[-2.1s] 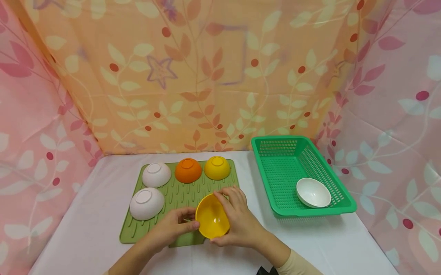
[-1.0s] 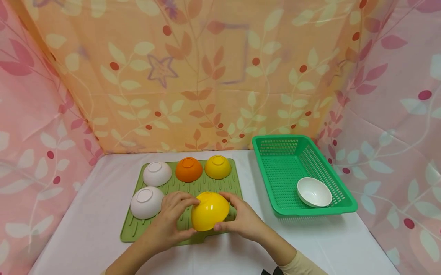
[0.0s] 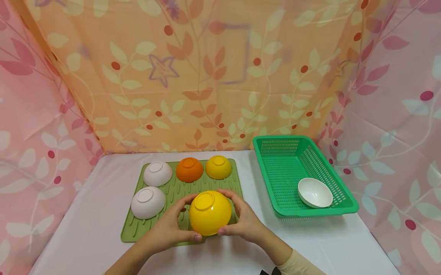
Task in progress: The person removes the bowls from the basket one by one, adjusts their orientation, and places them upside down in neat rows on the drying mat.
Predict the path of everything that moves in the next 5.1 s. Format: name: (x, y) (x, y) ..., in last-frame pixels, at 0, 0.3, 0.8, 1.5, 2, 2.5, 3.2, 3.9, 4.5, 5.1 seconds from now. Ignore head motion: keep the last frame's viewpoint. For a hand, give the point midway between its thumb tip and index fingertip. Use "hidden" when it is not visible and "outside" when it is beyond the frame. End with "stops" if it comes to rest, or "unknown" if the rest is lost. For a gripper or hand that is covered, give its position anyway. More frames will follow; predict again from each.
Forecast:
yellow plastic bowl: (210, 212) (206, 212) (195, 198) (186, 193) (185, 196) stops
left hand: (200, 216) (195, 216) (186, 202) (178, 196) (176, 199) (176, 198) (185, 192) stops
right hand: (216, 210) (213, 211) (202, 198) (192, 194) (190, 197) (191, 198) (191, 198) (247, 195) (304, 188) (312, 196)

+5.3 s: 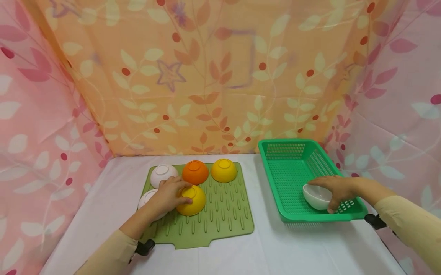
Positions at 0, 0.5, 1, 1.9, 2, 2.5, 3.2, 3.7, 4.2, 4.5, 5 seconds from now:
white plastic bowl: (319, 196) (318, 197) (314, 186) (268, 187) (261, 192) (236, 212) (230, 215) (231, 212) (228, 210) (226, 212) (221, 204)
left hand: (191, 195) (191, 195) (191, 195) (191, 195) (190, 195) (190, 195) (194, 198) (207, 212) (213, 215) (214, 217) (209, 213)
right hand: (319, 199) (319, 199) (312, 188) (265, 190) (257, 194) (232, 215) (226, 218) (227, 215) (225, 214) (223, 216) (230, 200)

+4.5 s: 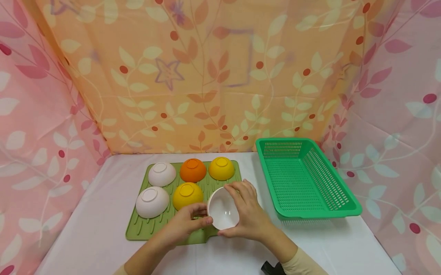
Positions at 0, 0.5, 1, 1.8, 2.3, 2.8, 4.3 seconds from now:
white plastic bowl: (223, 209) (218, 201) (221, 205) (220, 207) (216, 202) (220, 190) (223, 193)
left hand: (212, 214) (206, 210) (207, 214) (209, 211) (207, 208) (211, 194) (216, 196)
right hand: (220, 212) (227, 197) (225, 203) (224, 205) (224, 204) (228, 193) (230, 195)

